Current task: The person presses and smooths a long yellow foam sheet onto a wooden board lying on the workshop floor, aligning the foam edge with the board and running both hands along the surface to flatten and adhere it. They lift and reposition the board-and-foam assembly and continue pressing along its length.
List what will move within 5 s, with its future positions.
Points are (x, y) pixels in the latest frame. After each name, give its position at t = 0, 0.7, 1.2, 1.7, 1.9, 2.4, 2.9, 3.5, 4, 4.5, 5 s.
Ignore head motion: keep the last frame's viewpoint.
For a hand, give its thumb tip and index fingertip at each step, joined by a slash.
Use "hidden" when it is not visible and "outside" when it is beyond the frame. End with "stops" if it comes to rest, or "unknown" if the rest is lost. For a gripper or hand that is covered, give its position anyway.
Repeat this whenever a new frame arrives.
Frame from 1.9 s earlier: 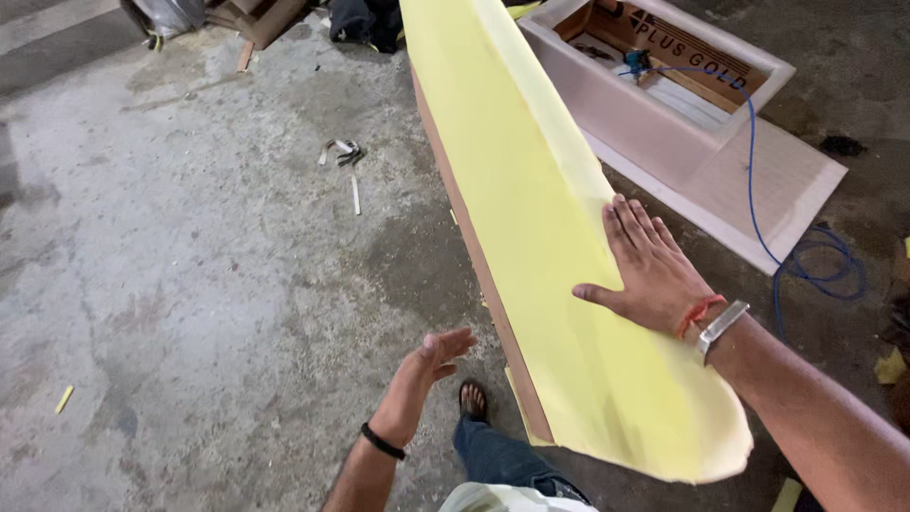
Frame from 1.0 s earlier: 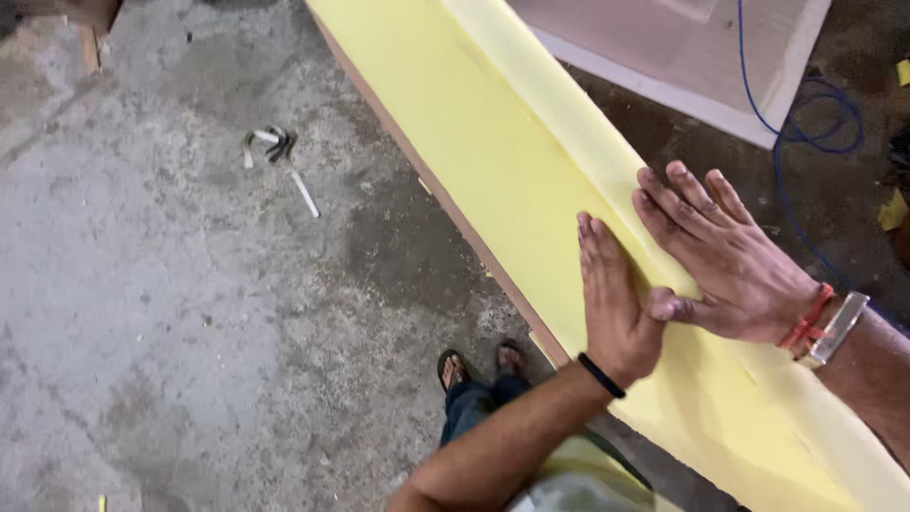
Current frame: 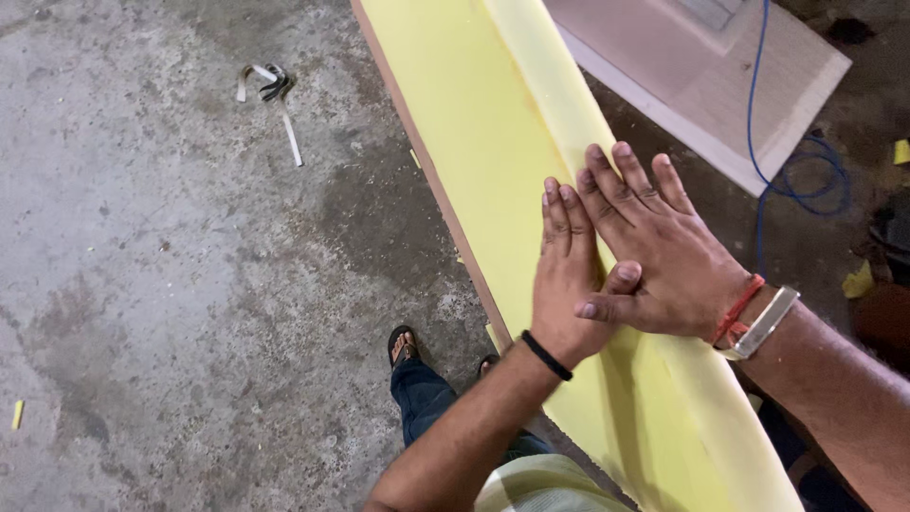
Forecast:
long yellow foam sheet: (547, 228) (543, 206) (552, 230) (552, 220) (549, 210) (535, 208) (528, 201) (522, 192) (509, 176) (507, 169) (506, 156)
left hand: (646, 270)/(566, 185) (638, 234)/(562, 161) (656, 296)/(574, 212) (601, 221)/(549, 167) (594, 193)/(540, 142) (606, 198)/(539, 137) (584, 165)/(524, 118) (580, 164)/(525, 112) (570, 146)/(506, 103) (581, 149)/(526, 93) (561, 133)/(503, 78)
right hand: (582, 318)/(587, 173) (578, 288)/(586, 151) (604, 343)/(619, 198) (583, 246)/(613, 123) (563, 217)/(587, 103) (549, 238)/(556, 122) (545, 194)/(570, 82) (530, 214)/(543, 96) (524, 193)/(546, 71) (521, 195)/(544, 77) (507, 172)/(528, 52)

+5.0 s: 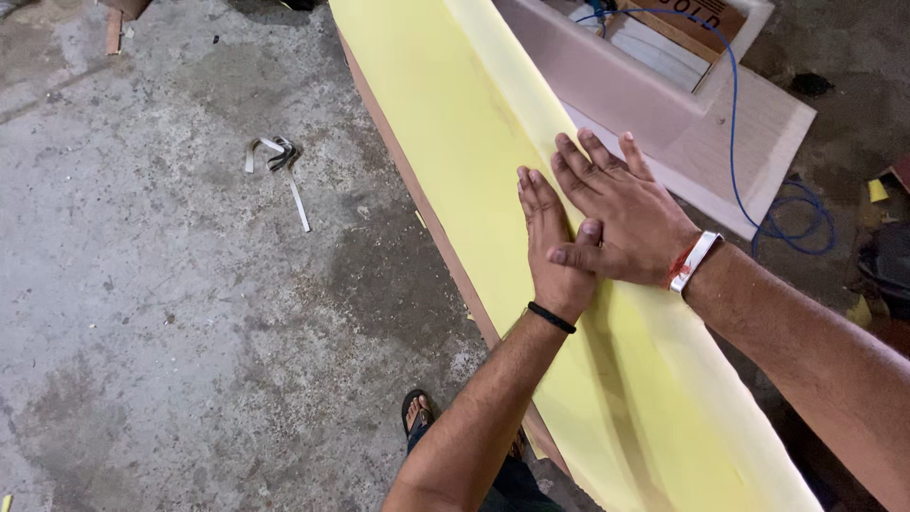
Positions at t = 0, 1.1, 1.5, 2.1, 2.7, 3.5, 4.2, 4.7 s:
long yellow foam sheet: (543, 242) (532, 224) (536, 237) (542, 259) (556, 260) (511, 199) (506, 182) (515, 175)
left hand: (591, 218)/(534, 171) (582, 202)/(525, 152) (585, 244)/(520, 192) (605, 264)/(559, 204) (568, 301)/(534, 241) (512, 189)/(474, 149) (545, 187)/(498, 146) (548, 187)/(512, 142)
right hand: (551, 262)/(559, 153) (533, 245)/(532, 138) (546, 281)/(559, 175) (552, 302)/(565, 204) (638, 347)/(699, 267) (500, 221)/(512, 129) (506, 233)/(516, 129) (511, 224)/(528, 118)

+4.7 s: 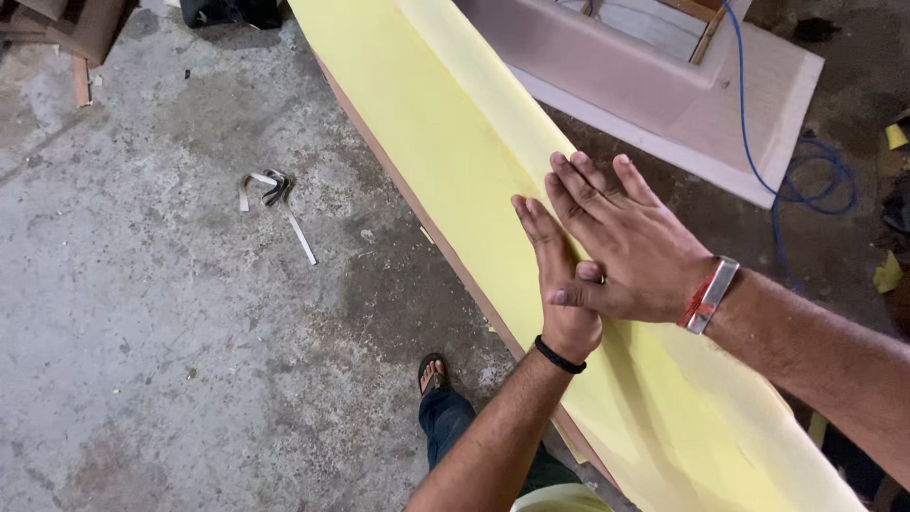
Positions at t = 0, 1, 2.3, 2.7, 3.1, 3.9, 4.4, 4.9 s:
long yellow foam sheet: (547, 242) (512, 234) (504, 221) (501, 215) (500, 206) (482, 197) (467, 189) (468, 182)
left hand: (589, 258)/(535, 197) (541, 256)/(491, 193) (525, 227)/(468, 171) (554, 247)/(474, 163) (483, 222)/(445, 168) (481, 205)/(429, 154) (505, 194)/(443, 117) (451, 162)/(427, 120)
right hand: (552, 304)/(554, 174) (547, 261)/(532, 158) (528, 229)/(514, 135) (514, 242)/(495, 147) (509, 225)/(507, 123) (493, 203)/(491, 103) (478, 202)/(463, 110) (472, 178)/(467, 82)

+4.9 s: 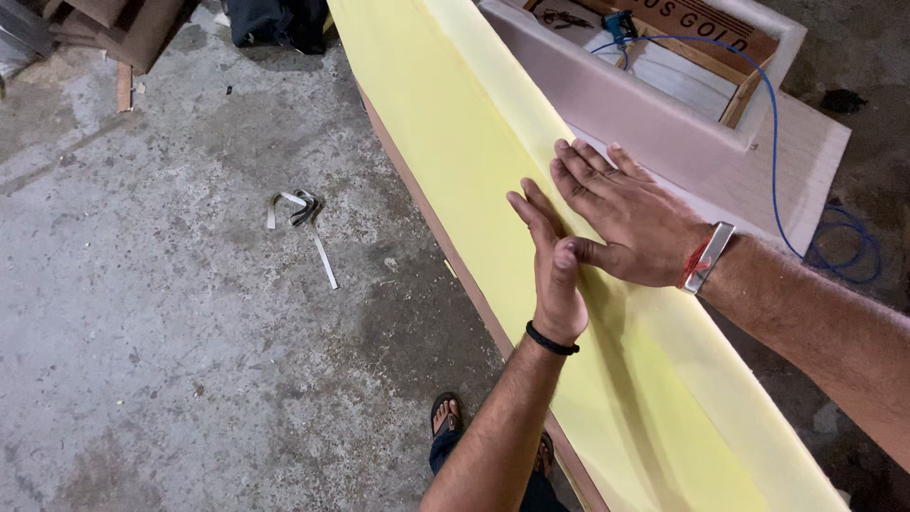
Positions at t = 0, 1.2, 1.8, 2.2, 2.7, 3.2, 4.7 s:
long yellow foam sheet: (557, 263) (548, 246) (542, 238) (538, 229) (528, 216) (525, 195) (505, 172)
left hand: (556, 252)/(512, 191) (565, 245)/(517, 167) (573, 227)/(516, 158) (551, 208)/(493, 159) (560, 217)/(501, 147) (547, 183)/(474, 138) (518, 166)/(470, 125)
right hand: (566, 263)/(560, 160) (564, 258)/(547, 153) (555, 235)/(544, 136) (548, 224)/(550, 116) (538, 239)/(525, 133) (518, 200)/(513, 108) (529, 176)/(514, 83)

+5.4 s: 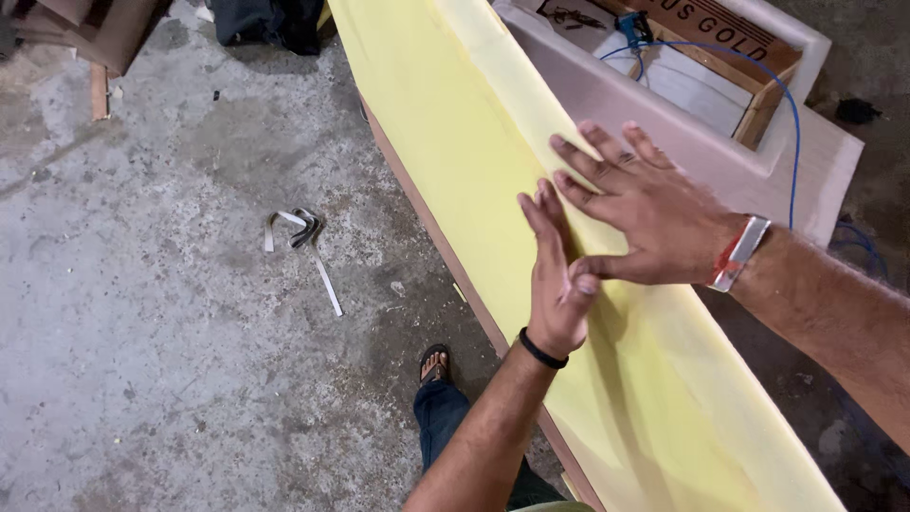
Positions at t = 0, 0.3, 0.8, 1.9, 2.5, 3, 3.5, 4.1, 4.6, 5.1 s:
long yellow foam sheet: (569, 270) (564, 259) (549, 254) (558, 251) outside outside outside outside outside outside
left hand: (581, 282)/(517, 200) (576, 257)/(508, 187) (611, 268)/(521, 180) (672, 351)/(663, 218) outside outside outside outside outside outside
right hand: (576, 279)/(561, 174) (567, 251)/(556, 142) (561, 274)/(537, 162) (796, 490)/(850, 394) outside outside outside outside outside outside

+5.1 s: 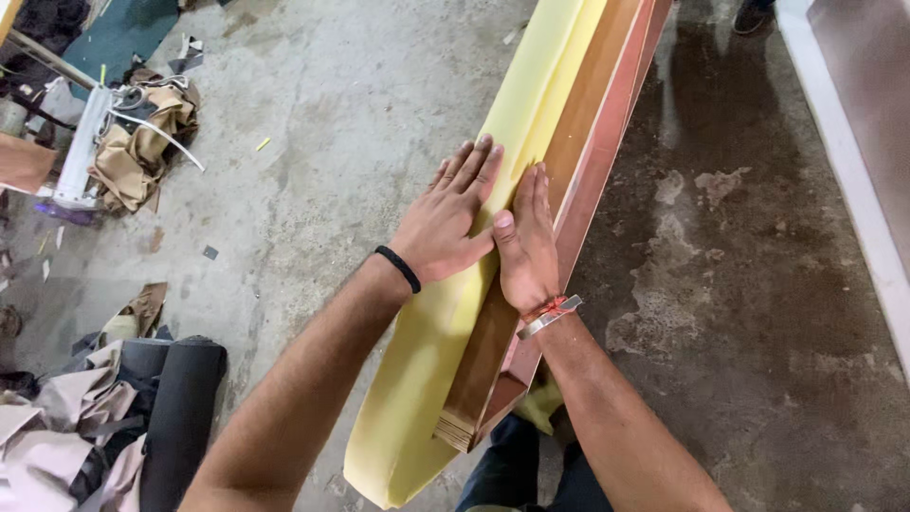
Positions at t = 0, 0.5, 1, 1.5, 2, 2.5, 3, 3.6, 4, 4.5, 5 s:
long yellow foam sheet: (491, 185) (497, 180) (506, 152) (524, 144) (535, 137) (532, 139) (537, 134) (544, 122) (550, 112) (555, 104) (546, 92)
left hand: (507, 217)/(493, 142) (521, 230)/(509, 155) (525, 233)/(486, 142) (535, 220)/(521, 133) (553, 194)/(525, 107) (552, 189)/(540, 116) (568, 168)/(546, 95) (580, 148)/(552, 76) (580, 138)/(550, 64) (588, 135)/(563, 70) (582, 120)/(561, 49)
right hand: (502, 212)/(537, 166) (508, 221)/(536, 161) (530, 211)/(560, 153) (547, 217)/(569, 150) (572, 185)/(600, 134) (557, 191)/(587, 122) (579, 165)/(591, 113) (586, 145)/(602, 101) (616, 135)/(635, 93) (577, 135)/(624, 76) (596, 102)/(612, 62)

